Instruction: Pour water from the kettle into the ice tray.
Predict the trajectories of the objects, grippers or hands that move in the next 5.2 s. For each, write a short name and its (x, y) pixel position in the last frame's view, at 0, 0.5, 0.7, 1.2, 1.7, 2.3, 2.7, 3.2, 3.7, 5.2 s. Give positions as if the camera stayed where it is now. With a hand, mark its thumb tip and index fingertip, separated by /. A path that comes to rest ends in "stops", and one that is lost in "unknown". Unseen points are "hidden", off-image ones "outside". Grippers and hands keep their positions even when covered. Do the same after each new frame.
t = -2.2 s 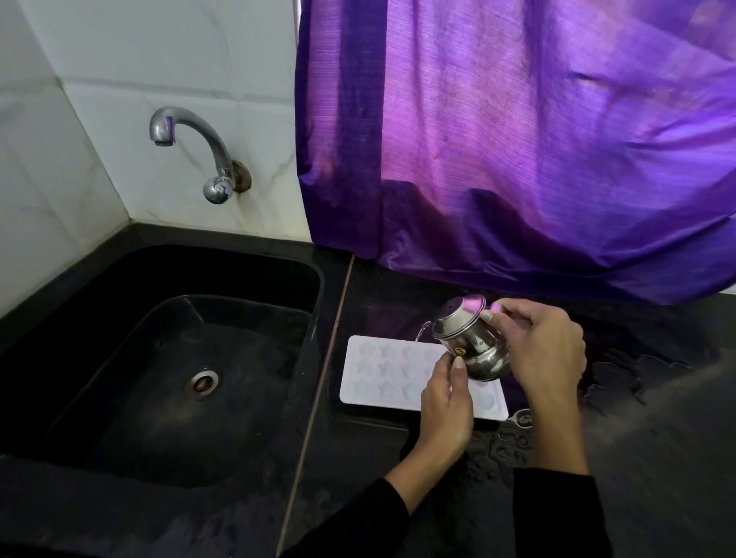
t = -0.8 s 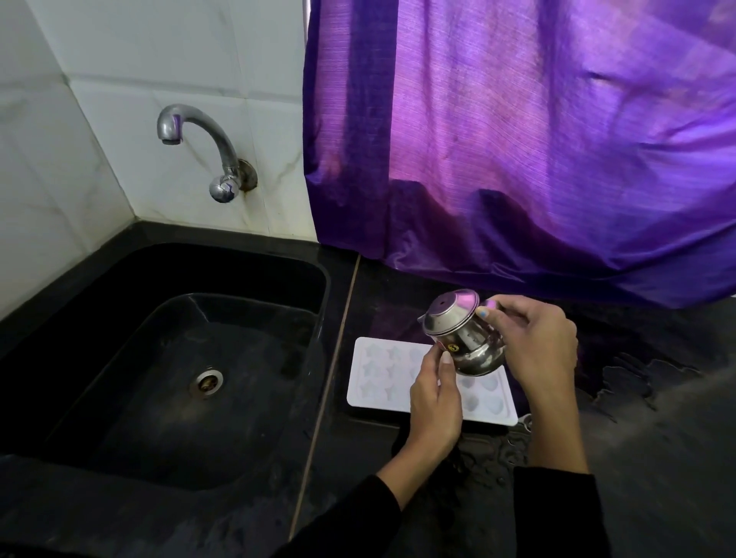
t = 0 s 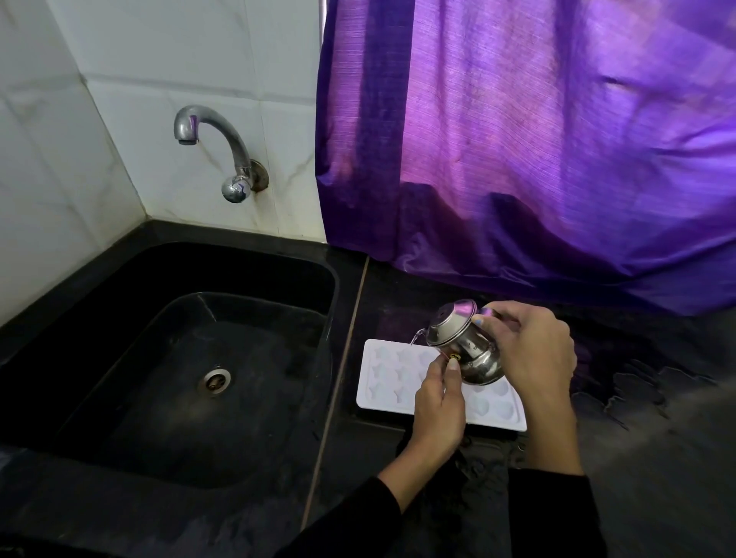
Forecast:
small steel kettle: (467, 341) (465, 334) (454, 329) (437, 332) (438, 334) (486, 335) (562, 370) (578, 393) (573, 396) (543, 380)
left hand: (453, 361)/(458, 349) (445, 354)/(454, 341) (437, 349)/(445, 336) (427, 352)/(441, 345) (427, 352)/(439, 345) (464, 358)/(459, 337) (539, 391)/(545, 368) (561, 407)/(571, 411) (556, 406)/(566, 413) (530, 398)/(540, 404)
right hand: (479, 309)/(482, 304) (482, 307)/(485, 302) (471, 301)/(476, 295) (448, 302)/(451, 296) (449, 303)/(453, 298) (519, 319)/(521, 314) (593, 352)/(599, 351) (606, 365)/(608, 362) (596, 363)/(601, 359) (566, 351)/(570, 346)

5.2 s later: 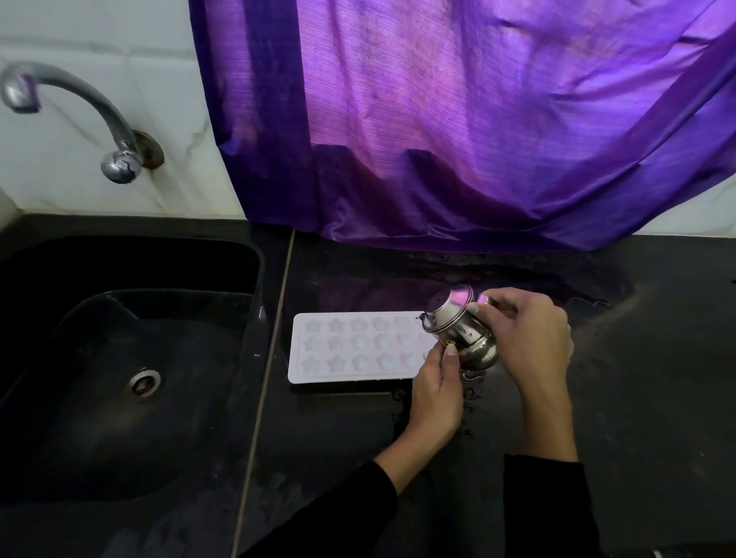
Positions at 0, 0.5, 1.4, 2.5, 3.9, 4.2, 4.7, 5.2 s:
small steel kettle: (460, 327) (459, 330) (444, 321) (440, 320) (413, 326) (413, 327) (411, 323) (388, 318)
left hand: (450, 346)/(461, 350) (448, 346)/(460, 354) (427, 337)/(440, 334) (424, 338)/(434, 331) (404, 341)/(419, 355) (406, 343)/(418, 347) (400, 341)/(412, 333) (383, 339)/(394, 329)
right hand: (475, 296)/(479, 291) (472, 299)/(478, 293) (456, 287)/(461, 281) (454, 289)/(459, 283) (418, 293)/(423, 287) (419, 294)/(424, 287) (422, 288)/(427, 282) (395, 283)/(400, 275)

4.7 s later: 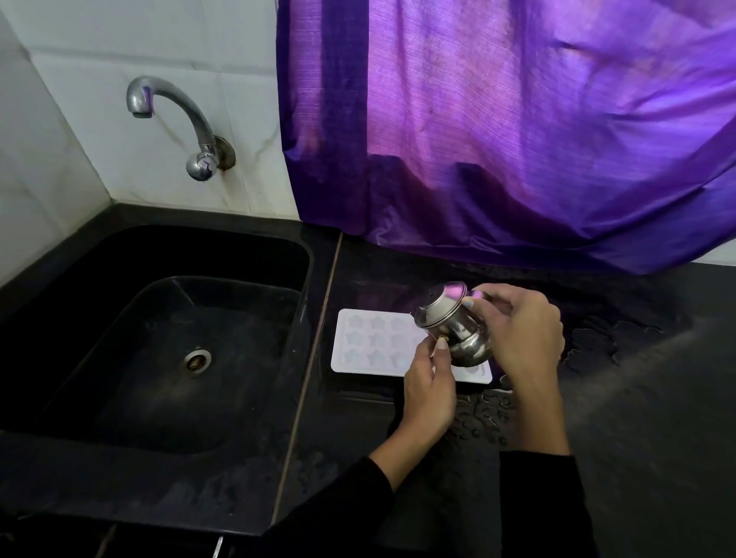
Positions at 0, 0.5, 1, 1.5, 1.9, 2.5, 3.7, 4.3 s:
small steel kettle: (454, 323) (432, 317) (428, 317) (429, 317) (430, 310) (405, 313) (417, 313) (518, 339)
left hand: (442, 340)/(453, 334) (425, 336)/(436, 329) (422, 337)/(435, 336) (422, 336)/(436, 336) (423, 333)/(427, 319) (404, 336)/(413, 328) (410, 334)/(414, 322) (494, 360)/(501, 345)
right hand: (468, 290)/(472, 285) (443, 283)/(447, 276) (436, 285)/(439, 279) (437, 286)/(440, 283) (442, 279)/(446, 272) (408, 284)/(412, 284) (428, 291)/(429, 283) (542, 313)/(548, 304)

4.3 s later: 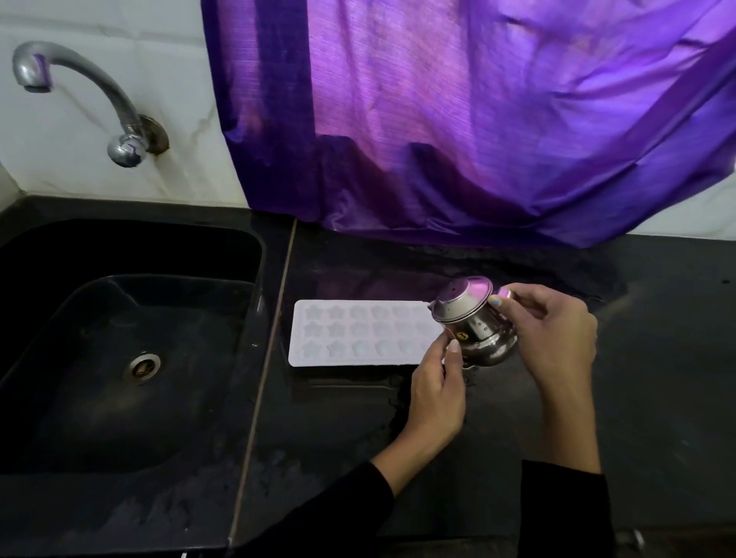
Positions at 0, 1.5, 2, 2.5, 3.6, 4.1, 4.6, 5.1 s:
small steel kettle: (474, 320) (495, 343) (489, 330) (469, 333) (472, 328) (447, 322) (442, 326) (441, 324)
left hand: (452, 342)/(459, 326) (478, 356)/(492, 361) (465, 347)/(485, 356) (449, 348)/(470, 360) (449, 345)/(467, 358) (429, 338)/(450, 350) stops
right hand: (495, 293)/(501, 284) (508, 310)/(510, 303) (508, 299)/(512, 290) (475, 301)/(480, 296) (489, 296)/(490, 289) (454, 292)/(460, 285) (443, 295)/(450, 287) (444, 294)/(449, 286)

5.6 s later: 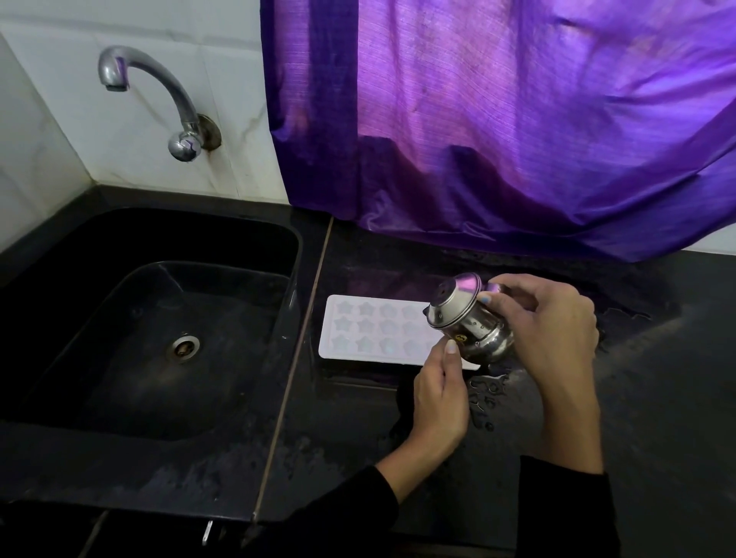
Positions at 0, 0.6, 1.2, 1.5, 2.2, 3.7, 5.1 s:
small steel kettle: (469, 318) (444, 318) (440, 320) (445, 318) (423, 313) (416, 303) (389, 308)
left hand: (452, 340)/(474, 335) (431, 339)/(455, 339) (432, 339)/(454, 343) (431, 338)/(455, 344) (411, 335)/(435, 340) (402, 333)/(418, 317) (382, 329)/(402, 325)
right hand: (482, 286)/(486, 277) (448, 290)/(451, 287) (444, 290)/(447, 287) (449, 288)/(454, 283) (424, 285)/(430, 281) (422, 270)/(425, 263) (388, 279)/(392, 276)

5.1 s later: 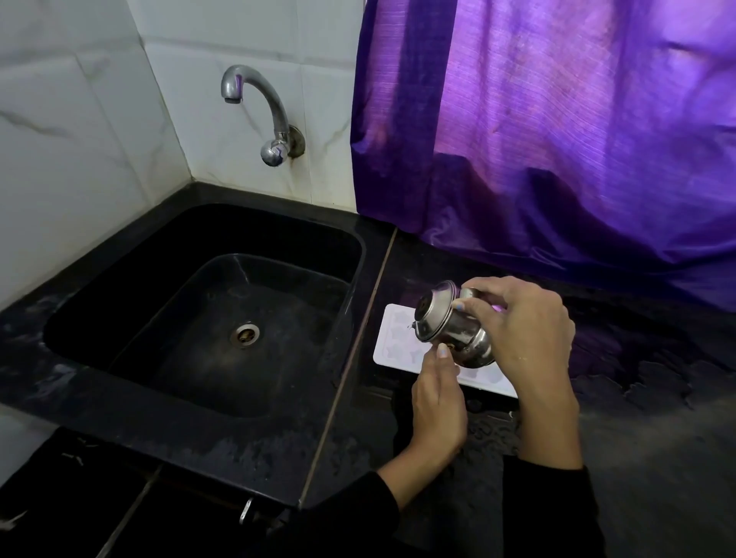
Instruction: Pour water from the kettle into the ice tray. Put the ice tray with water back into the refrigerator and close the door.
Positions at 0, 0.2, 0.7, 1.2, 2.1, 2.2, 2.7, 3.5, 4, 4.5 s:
small steel kettle: (453, 323) (461, 317) (469, 295) (467, 269) (463, 272) (463, 272) (463, 272) hidden hidden hidden
white ice tray: (443, 350) (443, 350) (443, 350) (443, 350) (456, 349) (457, 351) (432, 358) outside hidden hidden
left hand: (444, 344)/(463, 342) (442, 336)/(462, 333) (435, 280)/(436, 276) (447, 244)/(446, 247) (389, 285)/(382, 289) (385, 302)/(377, 303) (353, 339)/(363, 344) outside unknown
right hand: (458, 294)/(462, 292) (475, 290)/(479, 284) (503, 299)/(503, 296) (493, 271)/(490, 268) (530, 312)/(537, 324) (533, 324)/(539, 341) (510, 339)/(506, 349) (123, 442)/(125, 443) unknown

